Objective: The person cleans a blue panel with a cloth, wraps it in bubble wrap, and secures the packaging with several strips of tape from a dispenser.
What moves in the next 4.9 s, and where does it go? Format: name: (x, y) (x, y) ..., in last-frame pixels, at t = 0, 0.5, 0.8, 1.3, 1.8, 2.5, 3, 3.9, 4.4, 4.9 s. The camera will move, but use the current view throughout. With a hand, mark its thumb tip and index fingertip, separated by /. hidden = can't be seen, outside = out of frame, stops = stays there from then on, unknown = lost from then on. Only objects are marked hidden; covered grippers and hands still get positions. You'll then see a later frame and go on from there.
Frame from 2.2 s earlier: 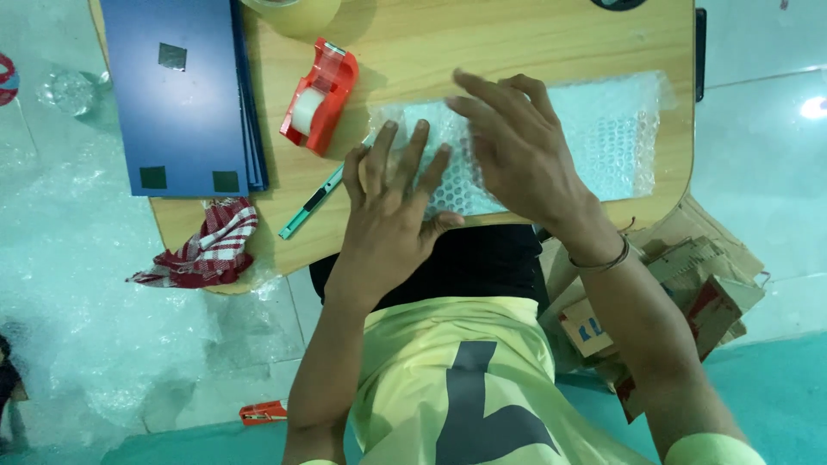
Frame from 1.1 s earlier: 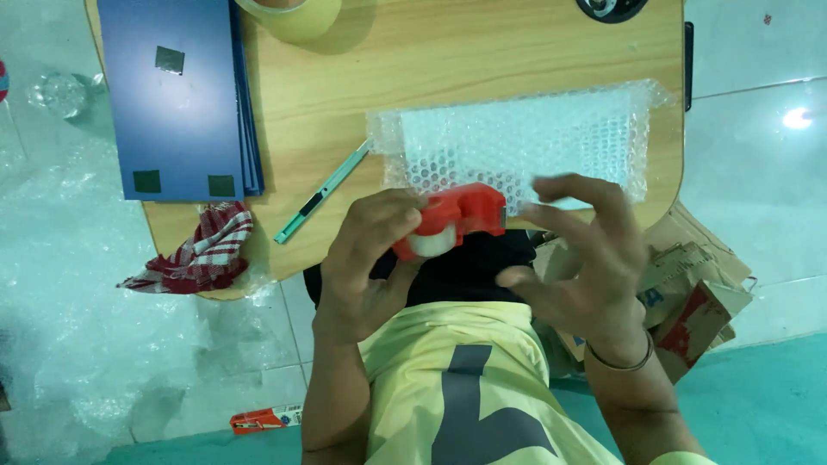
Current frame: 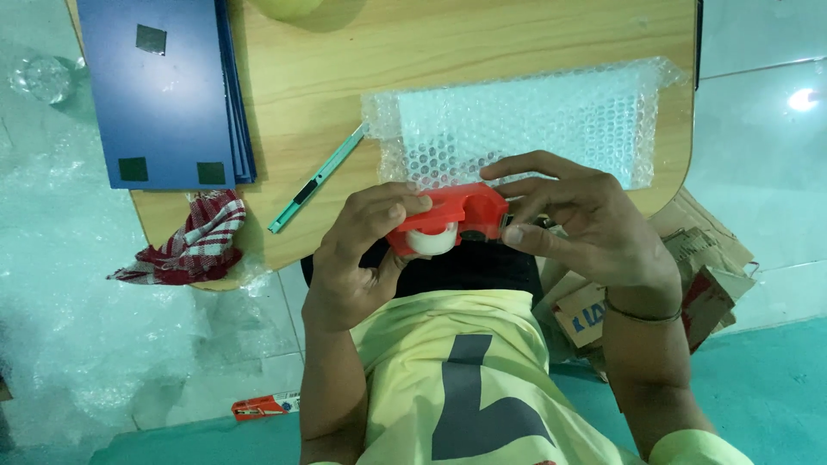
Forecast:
red tape dispenser: (447, 220) (451, 226) (452, 227) (450, 225) (449, 225) (448, 226) (449, 228) (360, 179) (308, 94) (323, 92)
left hand: (422, 242)/(401, 210) (430, 248)/(399, 209) (431, 244)/(400, 206) (429, 242)/(399, 196) (427, 241)/(392, 189) (421, 239)/(389, 193) (428, 247)/(396, 186) (355, 212)/(275, 161) (318, 130)/(240, 79) (526, 147)/(519, 88)
right hand: (509, 234)/(498, 235) (517, 244)/(509, 244) (518, 245)/(509, 247) (517, 241)/(512, 243) (516, 245)/(508, 245) (506, 239)/(502, 236) (502, 234)/(504, 235) (539, 227)/(529, 217) (535, 222)/(572, 134) (572, 140)/(635, 82)

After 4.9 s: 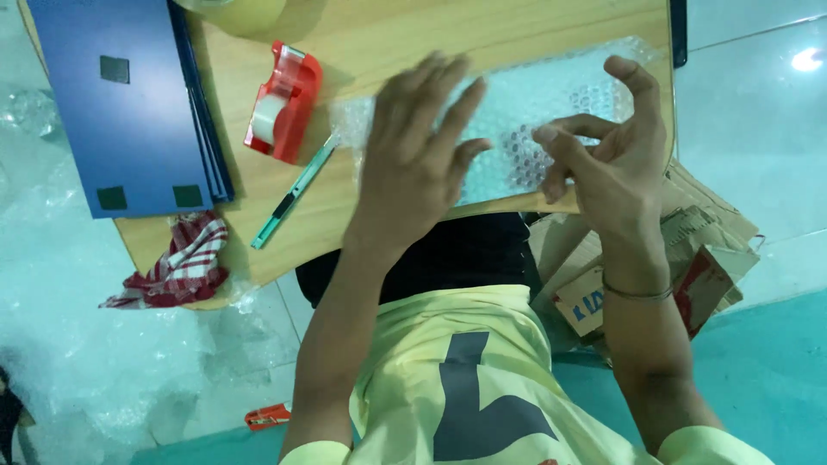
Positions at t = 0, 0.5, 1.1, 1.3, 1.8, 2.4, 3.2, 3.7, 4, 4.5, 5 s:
left hand: (494, 140)/(481, 80) (512, 131)/(505, 92) (508, 124)/(526, 85) (493, 123)/(522, 88) (507, 128)/(524, 92) (502, 124)/(524, 93) (503, 131)/(521, 94) (514, 139)/(517, 83) (433, 186)/(414, 162) (286, 146)/(171, 110) (305, 135)/(228, 102)
right hand: (542, 129)/(603, 62) (546, 106)/(629, 42) (543, 106)/(629, 50) (542, 107)/(623, 49) (532, 141)/(547, 91) (529, 119)/(532, 116) (515, 170)/(524, 118) (570, 143)/(602, 103) (623, 141)/(653, 110) (669, 162)/(620, 168) (588, 139)/(608, 146)

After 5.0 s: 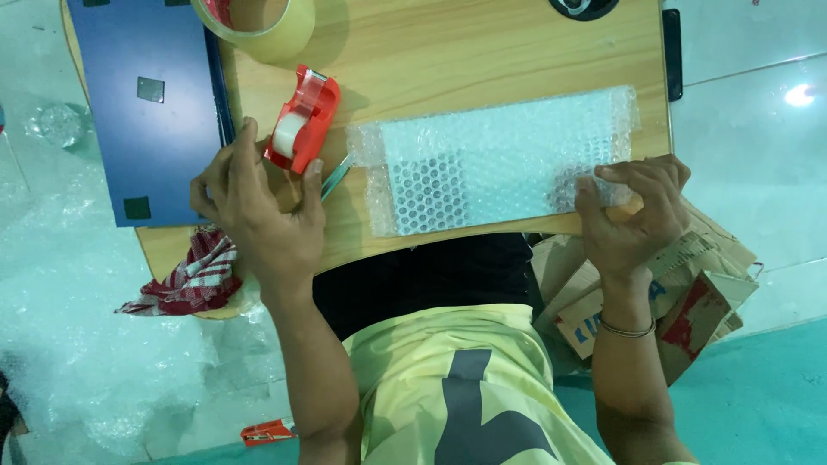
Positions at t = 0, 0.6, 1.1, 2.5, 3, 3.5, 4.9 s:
red tape dispenser: (301, 120) (297, 152) (370, 202) (424, 244) (424, 259) (419, 256) (429, 257)
left hand: (320, 157)/(251, 125) (307, 193)/(229, 168) (343, 230)/(293, 186) (379, 264)/(363, 228) (375, 276)/(351, 236) (364, 270)/(338, 232) (385, 275)/(350, 222)
right hand: (584, 167)/(602, 174) (417, 220)/(431, 148) (471, 234)/(475, 187) (484, 257)/(478, 258) (489, 279)/(479, 276) (486, 273)/(478, 276) (480, 264)/(486, 259)

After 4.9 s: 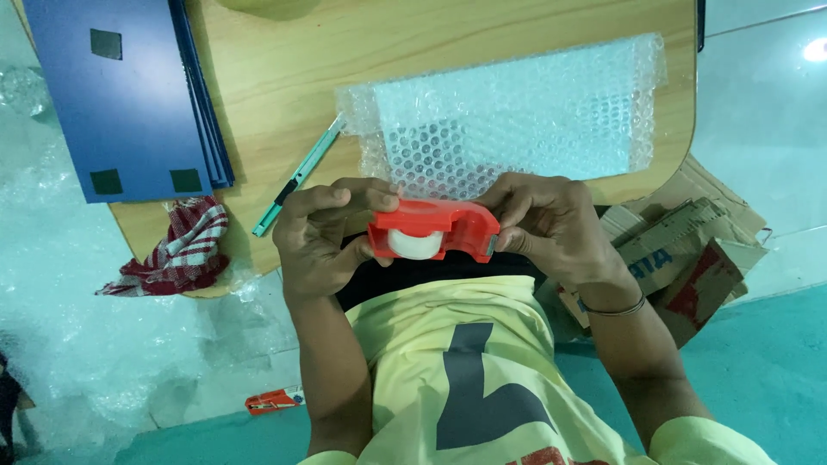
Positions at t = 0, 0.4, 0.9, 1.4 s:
red tape dispenser: (432, 231) (365, 219) (271, 109) (295, 72)
left hand: (384, 251)/(343, 194) (331, 265)/(256, 208) (261, 148)/(193, 122) (334, 130)/(263, 107)
right hand: (488, 239)/(494, 233) (554, 253)/(522, 229) (577, 200)/(645, 93) (635, 100)/(697, 68)

